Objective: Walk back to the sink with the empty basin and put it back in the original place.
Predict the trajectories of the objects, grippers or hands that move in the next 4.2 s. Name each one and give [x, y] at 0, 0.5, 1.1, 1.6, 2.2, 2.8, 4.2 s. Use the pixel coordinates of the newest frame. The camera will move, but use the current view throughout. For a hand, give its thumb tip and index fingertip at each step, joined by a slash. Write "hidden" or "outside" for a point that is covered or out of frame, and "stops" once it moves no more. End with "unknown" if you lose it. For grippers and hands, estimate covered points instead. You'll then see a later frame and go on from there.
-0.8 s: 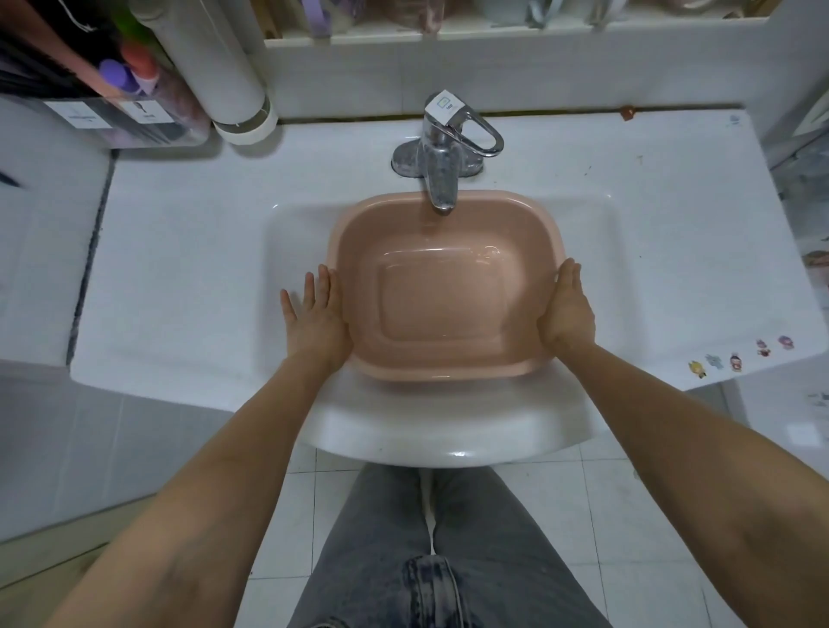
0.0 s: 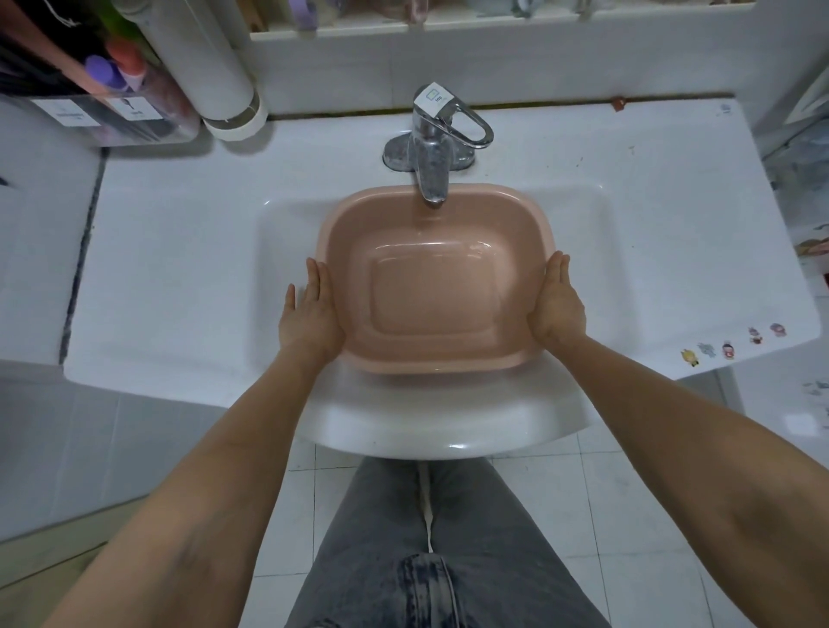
left hand: [324, 318]/[315, 261] [353, 298]/[324, 255] [344, 269]/[329, 227] [376, 230]/[367, 186] [389, 227]/[392, 179] [365, 235]/[352, 186] [325, 306]/[313, 297]
right hand: [549, 308]/[565, 253] [525, 282]/[558, 240] [528, 263]/[555, 215] [493, 237]/[516, 184] [482, 241]/[477, 178] [503, 236]/[516, 177] [538, 283]/[559, 235]

